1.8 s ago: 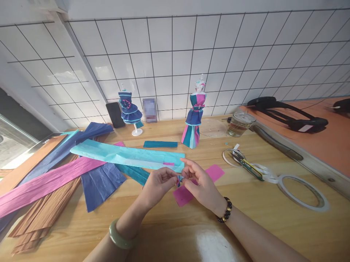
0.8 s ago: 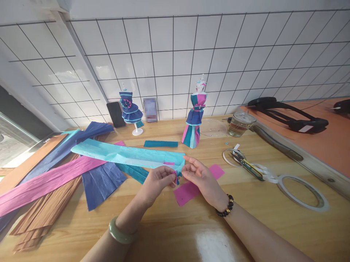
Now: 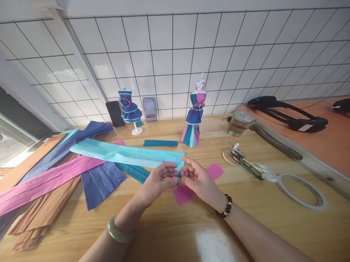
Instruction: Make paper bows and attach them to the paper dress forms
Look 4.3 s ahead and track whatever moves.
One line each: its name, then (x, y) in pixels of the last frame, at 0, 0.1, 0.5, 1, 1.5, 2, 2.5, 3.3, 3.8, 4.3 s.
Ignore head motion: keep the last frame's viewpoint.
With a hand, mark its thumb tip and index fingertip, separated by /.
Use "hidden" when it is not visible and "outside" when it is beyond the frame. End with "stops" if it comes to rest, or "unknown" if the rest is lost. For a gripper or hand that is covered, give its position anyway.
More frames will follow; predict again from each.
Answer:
left hand: (178, 179)/(177, 168) (178, 180)/(178, 168) (176, 175)/(175, 165) (172, 171)/(171, 162) (179, 179)/(178, 167) (179, 177)/(180, 173) (180, 177)/(179, 174) (178, 175)/(179, 177) (174, 173)/(173, 171) (175, 173)/(174, 174)

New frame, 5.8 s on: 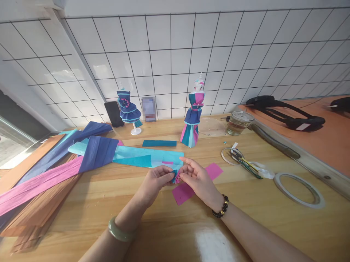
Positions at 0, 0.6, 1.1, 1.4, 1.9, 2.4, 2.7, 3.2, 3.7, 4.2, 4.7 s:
small pink and teal paper bow: (176, 177) (174, 172) (176, 171) stops
left hand: (175, 173)/(174, 175) (171, 170)/(172, 170) (176, 178)/(173, 168) (175, 175)/(172, 164) (176, 175)/(172, 163) (176, 176)/(173, 163) (175, 175)/(171, 162) (175, 173)/(171, 161) (174, 172)/(169, 159) stops

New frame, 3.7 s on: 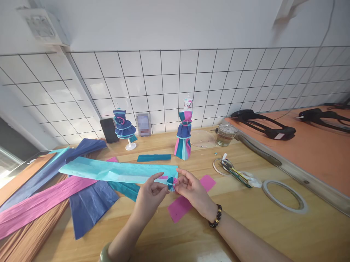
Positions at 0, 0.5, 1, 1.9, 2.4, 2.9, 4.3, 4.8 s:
small pink and teal paper bow: (172, 184) (171, 184) (172, 184) (169, 187) (169, 187) (170, 185) (176, 190) (216, 183)
left hand: (169, 187)/(164, 174) (168, 187)/(164, 174) (168, 185)/(162, 173) (171, 190)/(164, 172) (172, 190)/(164, 171) (169, 188)/(163, 171) (182, 193)/(173, 173) (220, 189)/(207, 165)
right hand: (174, 186)/(177, 170) (176, 186)/(177, 169) (177, 185)/(178, 168) (176, 190)/(174, 170) (172, 189)/(173, 172) (174, 184)/(175, 169) (183, 191)/(182, 173) (222, 186)/(223, 171)

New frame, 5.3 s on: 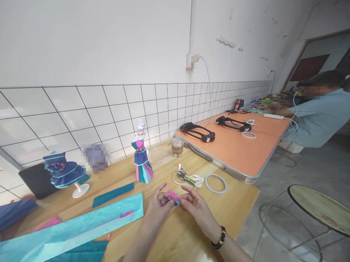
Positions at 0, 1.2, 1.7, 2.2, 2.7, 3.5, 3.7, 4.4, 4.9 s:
small pink and teal paper bow: (174, 199) (176, 199) (175, 199) (175, 198) (176, 202) (179, 203) (179, 202) (180, 203) (180, 205)
left hand: (176, 198)/(166, 183) (176, 198)/(169, 186) (174, 197)/(167, 187) (174, 197)/(167, 187) (181, 204)/(170, 187) (177, 200)/(168, 187) (178, 201)/(169, 187) (180, 203)/(170, 187) (180, 205)/(172, 189)

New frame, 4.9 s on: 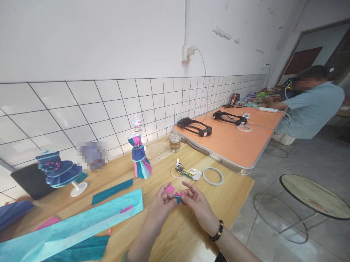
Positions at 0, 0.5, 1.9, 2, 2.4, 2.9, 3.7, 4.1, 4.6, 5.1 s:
small pink and teal paper bow: (178, 198) (179, 198) (177, 197) (177, 198) (176, 197) (174, 196) (172, 194) stops
left hand: (179, 198)/(170, 183) (180, 200)/(172, 185) (176, 195)/(169, 182) (176, 195)/(169, 182) (177, 197)/(169, 182) (174, 194)/(167, 182) (172, 193)/(165, 179) (172, 192)/(165, 179) (171, 191)/(164, 178) (173, 193)/(165, 178)
right hand: (181, 193)/(182, 182) (181, 192)/(182, 182) (180, 193)/(181, 183) (181, 193)/(181, 183) (178, 196)/(180, 184) (179, 192)/(180, 183) (174, 191)/(175, 181) (174, 194)/(175, 181) (175, 191)/(176, 181) (176, 190)/(177, 180)

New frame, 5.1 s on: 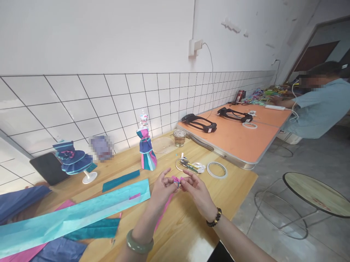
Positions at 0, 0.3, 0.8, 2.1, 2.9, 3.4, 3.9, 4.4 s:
small pink and teal paper bow: (177, 182) (177, 182) (181, 182) (182, 188) (185, 185) (194, 208) (180, 200) (184, 204)
dress form with long pink, blue and teal paper gown: (146, 148) (146, 148) (146, 148) (148, 147) (153, 178) (159, 184) (168, 190) (168, 191)
left hand: (180, 182)/(171, 169) (180, 182)/(170, 170) (174, 179)/(165, 168) (146, 122)/(146, 128) (142, 131)/(144, 138) (150, 139)/(150, 148) (161, 142)/(162, 151) (160, 143)/(159, 153)
right hand: (183, 179)/(183, 171) (183, 180)/(184, 171) (185, 179)/(187, 171) (186, 184)/(185, 179) (190, 183)/(189, 177) (194, 200)/(181, 188) (179, 195)/(180, 203) (177, 198)/(179, 203)

